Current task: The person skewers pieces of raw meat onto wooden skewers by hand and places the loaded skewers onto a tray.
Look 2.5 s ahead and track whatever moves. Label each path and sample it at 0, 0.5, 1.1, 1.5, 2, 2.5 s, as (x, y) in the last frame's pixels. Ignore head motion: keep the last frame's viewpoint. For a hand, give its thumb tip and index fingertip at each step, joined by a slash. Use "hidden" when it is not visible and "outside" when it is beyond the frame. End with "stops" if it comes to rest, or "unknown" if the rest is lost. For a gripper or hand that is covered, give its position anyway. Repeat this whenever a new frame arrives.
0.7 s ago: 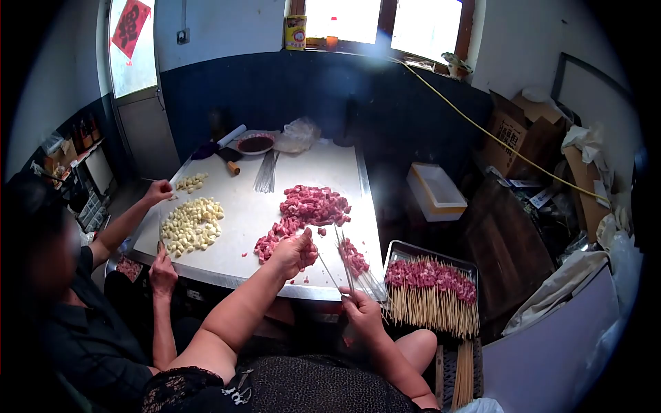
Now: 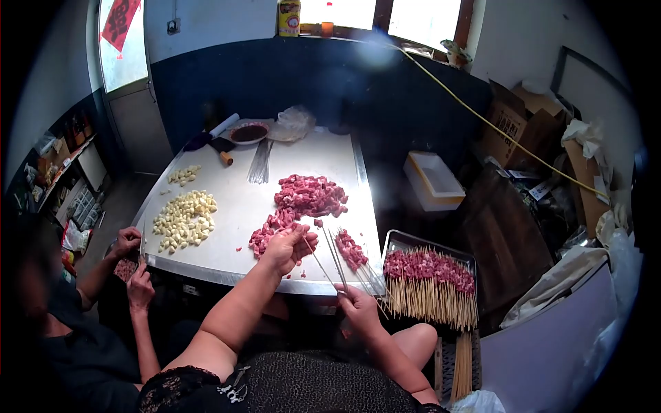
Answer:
wooden skewer: (321, 266) (319, 257) (327, 264) (339, 277) (323, 264) (321, 262)
piece of raw meat: (305, 240) (304, 232) (310, 239) (323, 248) (306, 237) (305, 239)
left hand: (301, 226)/(308, 229) (296, 225)/(305, 222) (301, 223)/(309, 223) (316, 233)/(325, 233) (295, 226)/(307, 223) (295, 228)/(305, 226)

